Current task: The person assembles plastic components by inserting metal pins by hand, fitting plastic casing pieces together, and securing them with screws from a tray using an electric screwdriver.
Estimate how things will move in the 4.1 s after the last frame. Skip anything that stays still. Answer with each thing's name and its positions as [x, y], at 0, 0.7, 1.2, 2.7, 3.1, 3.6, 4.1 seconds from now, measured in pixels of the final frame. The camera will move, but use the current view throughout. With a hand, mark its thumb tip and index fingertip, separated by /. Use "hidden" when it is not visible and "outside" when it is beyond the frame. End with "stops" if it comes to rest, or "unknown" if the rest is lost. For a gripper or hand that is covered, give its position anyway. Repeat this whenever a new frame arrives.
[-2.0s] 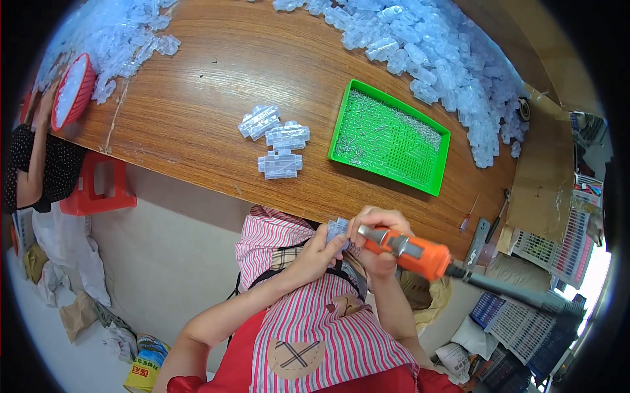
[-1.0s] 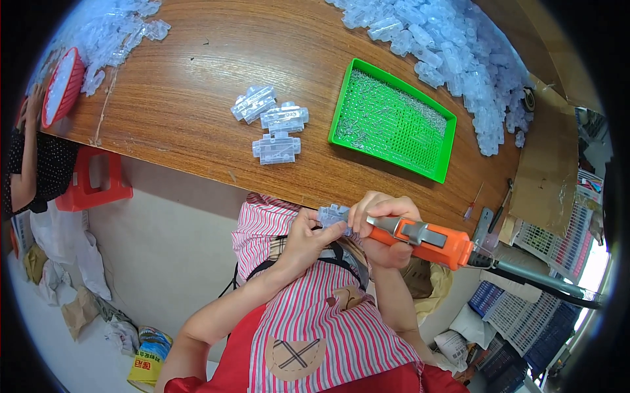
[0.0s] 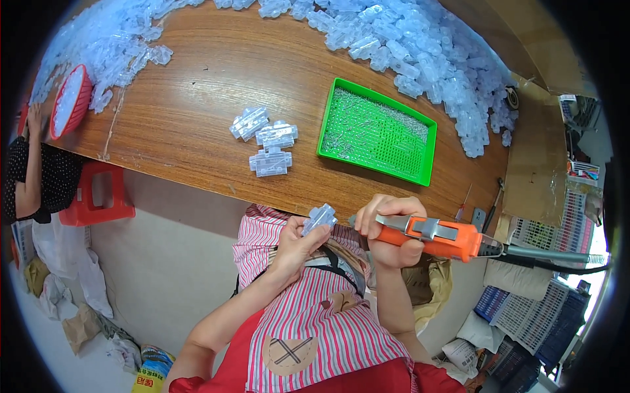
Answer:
orange electric screwdriver: [425, 236] [393, 223] [428, 196] [478, 84] stops
clear plastic casing: [319, 220] [323, 221] [320, 220] [411, 202] [411, 202] [392, 198] [375, 200]
left hand: [324, 226]/[314, 220] [328, 228]/[317, 224] [320, 227]/[315, 221] [391, 209]/[396, 175] [401, 221]/[398, 168] [390, 222]/[382, 170] [372, 205]/[381, 181]
right hand: [421, 255]/[383, 206] [369, 233]/[353, 203] [406, 204]/[395, 161] [414, 218]/[429, 195] [405, 215]/[423, 189] [399, 214]/[391, 184] [388, 205]/[360, 184]

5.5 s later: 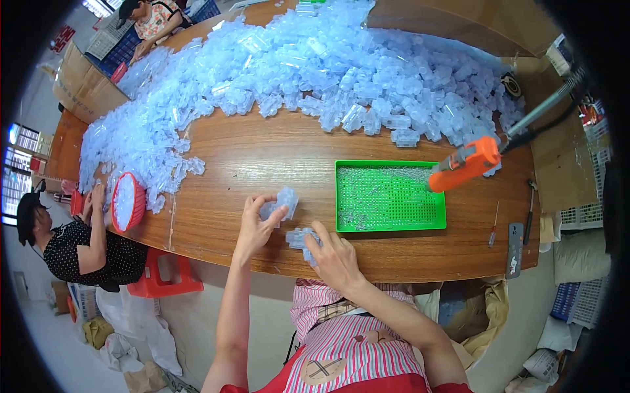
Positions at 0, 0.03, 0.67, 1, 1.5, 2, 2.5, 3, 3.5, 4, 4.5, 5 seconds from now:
clear plastic casing: [312, 252] [311, 251] [436, 298] hidden hidden hidden hidden hidden hidden hidden hidden hidden
clear plastic casing: [270, 209] [268, 209] [346, 249] [445, 314] hidden hidden hidden hidden hidden hidden hidden hidden
clear plastic casing: [286, 202] [283, 200] [357, 223] [462, 309] hidden hidden hidden hidden hidden hidden hidden hidden
clear plastic casing: [298, 238] [298, 237] [425, 293] hidden hidden hidden hidden hidden hidden hidden hidden hidden
heap of clear plastic casings: [310, 74] [310, 74] [310, 74] [310, 74] [310, 74] [310, 74] [310, 74] [338, 56] [361, 81] [379, 84] [362, 92] [362, 92]
left hand: [284, 209]/[278, 200] [280, 205]/[275, 199] [339, 223]/[356, 220] [462, 305]/[453, 309] [520, 344]/[515, 340] unknown
right hand: [315, 253]/[311, 232] [314, 254]/[309, 233] [427, 303]/[428, 293] [489, 329]/[489, 338] [561, 349]/[566, 325] unknown

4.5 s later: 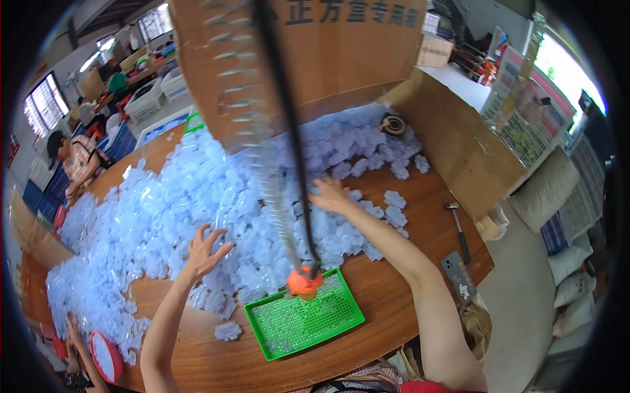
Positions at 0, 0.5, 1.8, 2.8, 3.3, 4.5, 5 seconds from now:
clear plastic casing: [227, 331] [227, 331] [227, 331] [227, 331] hidden [311, 339] [326, 348]
left hand: [230, 249]/[224, 233] [230, 342]/[216, 318] [234, 330]/[227, 318] [235, 326]/[225, 307] [250, 298]/[237, 286] [271, 330]/[312, 337] [320, 369]/[313, 345]
right hand: [302, 194]/[315, 183] [365, 153]/[383, 144] [382, 140]/[394, 143] [361, 239]/[357, 223] unknown

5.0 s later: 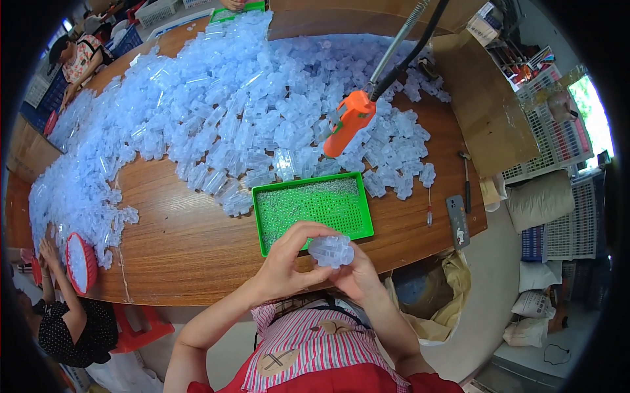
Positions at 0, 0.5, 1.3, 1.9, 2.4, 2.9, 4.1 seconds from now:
orange electric screwdriver: [349, 123] [359, 160] [380, 208] [373, 202] [369, 204] [353, 281] [405, 214]
clear plastic casing: [331, 251] [312, 256] [318, 253] [319, 252] [319, 253] [317, 252] [234, 238]
left hand: [331, 269]/[332, 235] [317, 267]/[305, 220] [324, 262]/[315, 233] [324, 262]/[315, 228] [323, 262]/[313, 228] [324, 259]/[313, 227] [239, 246]/[227, 226]
right hand: [342, 246]/[329, 227] [347, 181]/[352, 138] [369, 211]/[357, 196] [382, 204]/[351, 189] [378, 207]/[348, 193] [395, 326]/[349, 268] [426, 198]/[395, 191]

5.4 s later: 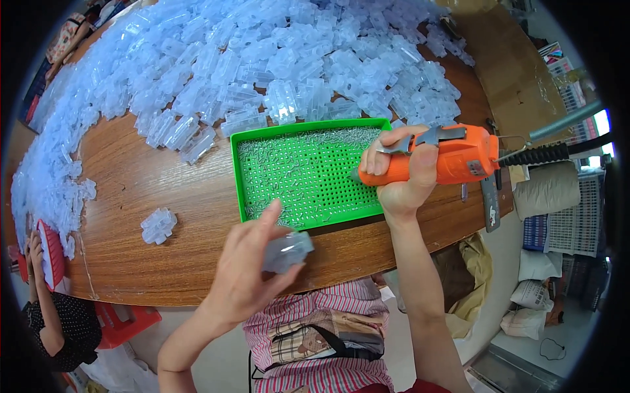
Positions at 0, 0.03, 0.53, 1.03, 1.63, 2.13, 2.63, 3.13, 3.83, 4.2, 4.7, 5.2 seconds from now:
orange electric screwdriver: [429, 157] [427, 157] [424, 161] [424, 296] [376, 317] [448, 204] [432, 194] [396, 177] [414, 194] [466, 277] [467, 282] [430, 290]
clear plastic casing: [286, 252] [293, 250] [317, 236] [318, 239] [323, 237] [188, 225] [177, 242] stops
clear plastic casing: [181, 133] [181, 133] [181, 133] [181, 133] [181, 133] [181, 133] [160, 139] [229, 230] [243, 260] [268, 250] [318, 230] [313, 238]
left hand: [289, 263]/[275, 199] [298, 263]/[281, 198] [324, 251]/[289, 177] [325, 252]/[302, 183] [333, 252]/[318, 194] [199, 217]/[182, 187] [159, 141]/[150, 144] [247, 245]/[228, 220] [251, 279]/[246, 229] [286, 265]/[257, 206] [308, 245]/[314, 188] [309, 254]/[310, 203]
right hand: [423, 149]/[388, 139] [427, 151]/[387, 139] [434, 154]/[389, 137] [452, 378]/[401, 276] [374, 388]/[342, 280] [507, 219]/[426, 171] [479, 205]/[393, 164] [410, 176]/[352, 158] [458, 197]/[379, 157] [530, 327]/[458, 243] [524, 334]/[465, 255] [481, 362]/[406, 265]

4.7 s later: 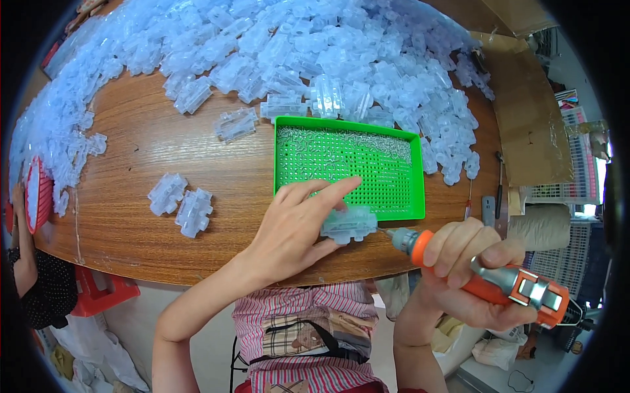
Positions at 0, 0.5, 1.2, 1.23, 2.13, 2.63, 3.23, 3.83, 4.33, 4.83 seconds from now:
orange electric screwdriver: [490, 278] [466, 280] [425, 302] [427, 300] [487, 238] [484, 232] [478, 202] [439, 195] [434, 197] [495, 259]
clear plastic casing: [348, 224] [341, 232] [341, 232] [340, 232] [233, 198] stops
clear plastic casing: [236, 124] [236, 124] [236, 124] [236, 124] [230, 121] [234, 143] [243, 180] [303, 264] [303, 268] [341, 244]
left hand: [331, 238]/[355, 183] [328, 248]/[347, 197] [331, 245]/[346, 202] [331, 246]/[344, 202] [230, 139]/[221, 104] [142, 92]/[134, 85] [216, 170]/[223, 152] [297, 276]/[293, 240] [297, 286]/[292, 240] [314, 252]/[347, 197]
right hand: [529, 326]/[495, 254] [500, 343]/[451, 258] [411, 370]/[388, 271] [405, 364]/[382, 267] [524, 252]/[484, 202] [518, 248]/[469, 201] [501, 210]/[445, 172] [457, 201]/[399, 170] [457, 205]/[399, 172] [538, 297]/[493, 228]

